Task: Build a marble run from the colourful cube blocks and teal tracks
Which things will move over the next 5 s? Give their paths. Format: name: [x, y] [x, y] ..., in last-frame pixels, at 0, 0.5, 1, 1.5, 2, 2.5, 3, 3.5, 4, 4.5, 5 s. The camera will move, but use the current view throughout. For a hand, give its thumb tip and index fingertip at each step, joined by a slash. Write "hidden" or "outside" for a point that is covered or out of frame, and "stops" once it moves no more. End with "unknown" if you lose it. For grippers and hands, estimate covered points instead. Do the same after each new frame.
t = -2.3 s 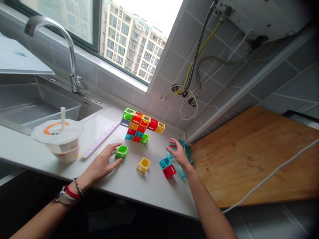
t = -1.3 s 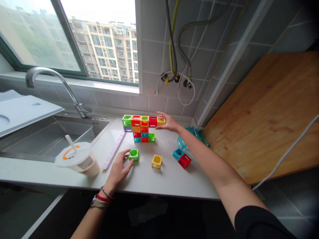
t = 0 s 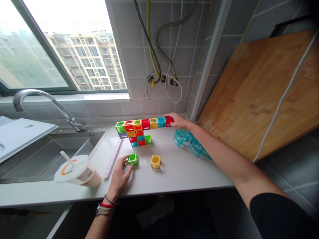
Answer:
red and yellow cube pair: [150, 123] [150, 123] [150, 123] [150, 123] [150, 123] [150, 123] [148, 125] [147, 135] [146, 135] [146, 135] [147, 131]
blue and red cube pair: [165, 121] [165, 122] [165, 122] [165, 122] [165, 122] [165, 122] [164, 124] [163, 134] [165, 134] [166, 136] [167, 133]
yellow cube block: [156, 161] [156, 161] [156, 161] [156, 161] [165, 145] [181, 119] [176, 123] hidden hidden hidden [177, 134]
left hand: [132, 164]/[130, 156] [132, 164]/[130, 156] [132, 165]/[131, 157] [132, 165]/[131, 165] [134, 166]/[129, 157] [134, 166]/[130, 157] [133, 167]/[132, 159] [133, 166]/[131, 158] [140, 158]/[139, 151] [134, 130]/[138, 122] [135, 132]/[139, 123]
right hand: [169, 125]/[164, 117] [168, 127]/[165, 114] [170, 127]/[173, 113] [165, 152]/[164, 142] [165, 149]/[165, 139] [181, 123]/[181, 116] [175, 125]/[174, 116] [163, 139]/[160, 126] [169, 140]/[164, 134] [153, 141]/[149, 131] [155, 133]/[151, 128]

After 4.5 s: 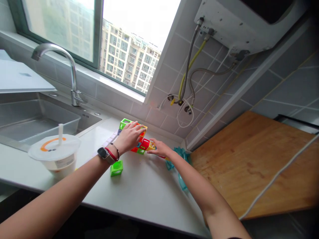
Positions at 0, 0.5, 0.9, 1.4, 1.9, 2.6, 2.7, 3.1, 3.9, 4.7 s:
red and yellow cube pair: [149, 145] [152, 142] [152, 134] [153, 134] [154, 134] [154, 131] [154, 131] [154, 132] [151, 135] [151, 136]
blue and red cube pair: [162, 154] [165, 151] [167, 141] [167, 142] [168, 139] [170, 140] stops
yellow cube block: hidden [173, 157] [176, 145] [176, 146] [177, 145] [179, 142] [179, 142] [182, 131] [153, 126] [154, 127]
left hand: [139, 135]/[146, 129] [138, 137]/[147, 130] [141, 136]/[145, 132] [155, 141]/[160, 127] [157, 140]/[162, 127] [172, 144]/[171, 138] [172, 143]/[171, 138] [173, 142]/[173, 138] [167, 142]/[172, 137] [171, 145]/[176, 135]
right hand: [148, 153]/[148, 141] [153, 146]/[152, 138] [155, 138]/[152, 131] [155, 140]/[155, 130] [167, 146]/[165, 131] [177, 147]/[175, 140] [177, 147]/[175, 140] [179, 133]/[180, 129] [150, 132]/[150, 123] [178, 140]/[172, 139]

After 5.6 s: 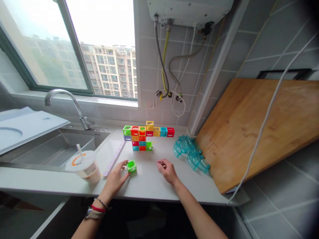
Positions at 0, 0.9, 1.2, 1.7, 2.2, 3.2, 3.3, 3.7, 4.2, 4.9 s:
red and yellow cube pair: [154, 132] [154, 132] [154, 132] [154, 132] [154, 133] [153, 145] [154, 145] [154, 137] [151, 136] [151, 137]
blue and red cube pair: [167, 132] [167, 132] [167, 132] [167, 132] [168, 135] [166, 137] [166, 137] [165, 138] stops
yellow cube block: [150, 125] [150, 125] [150, 125] [150, 125] [152, 127] [150, 141] [150, 140] [150, 131] stops
green cube block: [132, 167] [153, 164] [163, 153] [170, 138] [168, 142] [167, 148] [168, 148] [169, 142] [166, 142] [166, 144]
left hand: [129, 172]/[128, 161] [150, 171]/[150, 160] [149, 170]/[148, 159] [149, 169]/[150, 163] [149, 169]/[151, 165] [147, 167]/[148, 163] [147, 167]/[148, 163] [147, 167]/[148, 164] [147, 142]/[147, 134] [151, 136]/[151, 128]
right hand: [158, 164]/[157, 164] [154, 169]/[156, 158] [163, 155]/[167, 147] [171, 141]/[174, 131] [170, 142]/[172, 133] [156, 150]/[151, 142] [157, 150]/[152, 143] [156, 141]/[154, 136] stops

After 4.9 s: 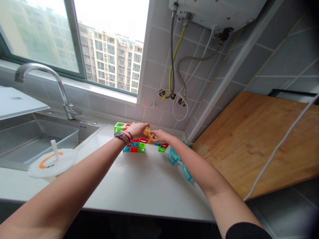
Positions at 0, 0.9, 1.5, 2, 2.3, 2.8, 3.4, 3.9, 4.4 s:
blue and red cube pair: [161, 144] [163, 141] [164, 138] [163, 139] [163, 140] [164, 139] [161, 138] [159, 137] [157, 139]
green cube block: [162, 149] [164, 146] [164, 145] [164, 146] [165, 147] [173, 126] [151, 126] [152, 128] [152, 132]
left hand: [148, 138]/[149, 129] [155, 141]/[160, 127] [158, 144]/[162, 131] [164, 143]/[165, 137] [163, 144]/[165, 137] [164, 142]/[165, 137] [167, 140]/[167, 135] [168, 140]/[168, 136] [168, 141]/[169, 136]
right hand: [151, 143]/[149, 137] [154, 142]/[151, 133] [166, 144]/[164, 137] [165, 149]/[163, 140] [168, 149]/[166, 142] [171, 128]/[173, 123] [149, 129]/[150, 122] [153, 132]/[154, 125] [153, 137]/[152, 129]

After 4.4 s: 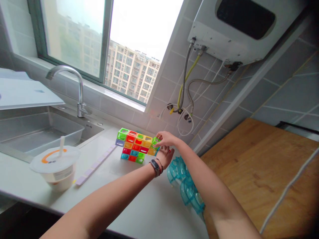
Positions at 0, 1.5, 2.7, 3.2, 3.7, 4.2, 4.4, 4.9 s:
multicoloured cube block structure: [132, 145] [132, 145] [132, 145] [134, 145] [145, 144] [150, 143] stops
red and yellow cube pair: [148, 150] [149, 149] [149, 149] [153, 148] [161, 145] [166, 150] stops
blue and red cube pair: [159, 151] [164, 153] [164, 153] [166, 149] [172, 144] [175, 154] stops
yellow cube block: [148, 141] [148, 141] [148, 141] [149, 139] [156, 137] [160, 137] stops
green cube block: [156, 143] [156, 143] [156, 143] [156, 140] [163, 138] [166, 138] stops
left hand: [169, 155]/[172, 150] [128, 185]/[136, 180] [146, 146]/[152, 133] [146, 145]/[145, 138] [156, 144]/[155, 136] [159, 143]/[160, 136] [160, 143]/[160, 136] [160, 142]/[165, 130]
right hand: [156, 148]/[156, 139] [158, 183]/[156, 182] [162, 201]/[157, 202] [158, 207]/[154, 207] [158, 207]/[154, 206] [157, 205]/[154, 204] [156, 206]/[152, 205] [168, 153]/[167, 154]

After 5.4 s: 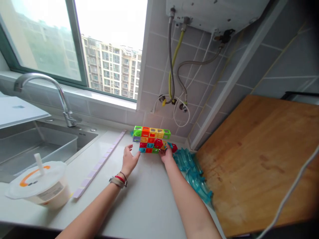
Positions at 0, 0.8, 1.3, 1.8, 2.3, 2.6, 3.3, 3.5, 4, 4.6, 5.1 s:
blue and red cube pair: [172, 147] [176, 141] stops
green cube block: hidden hidden hidden hidden hidden [131, 138] [129, 154] [132, 145] [127, 137] [130, 136] [130, 137]
left hand: [141, 152]/[135, 146] [145, 147]/[143, 143] [145, 149]/[142, 143] [135, 146]/[135, 139] [137, 142]/[136, 136] [136, 141]/[133, 140] [131, 154]/[125, 149] [132, 149]/[130, 140] [126, 141]/[123, 132] [126, 144]/[122, 135] [133, 158]/[137, 157]
right hand: [167, 144]/[165, 146] [167, 141]/[168, 141] [165, 142]/[166, 142] [156, 153]/[161, 149] [156, 154]/[158, 151] [156, 154]/[157, 151] [156, 154]/[155, 154] [155, 154]/[155, 155] [155, 154]/[154, 155] [155, 155]/[153, 155] [152, 156]/[156, 150]

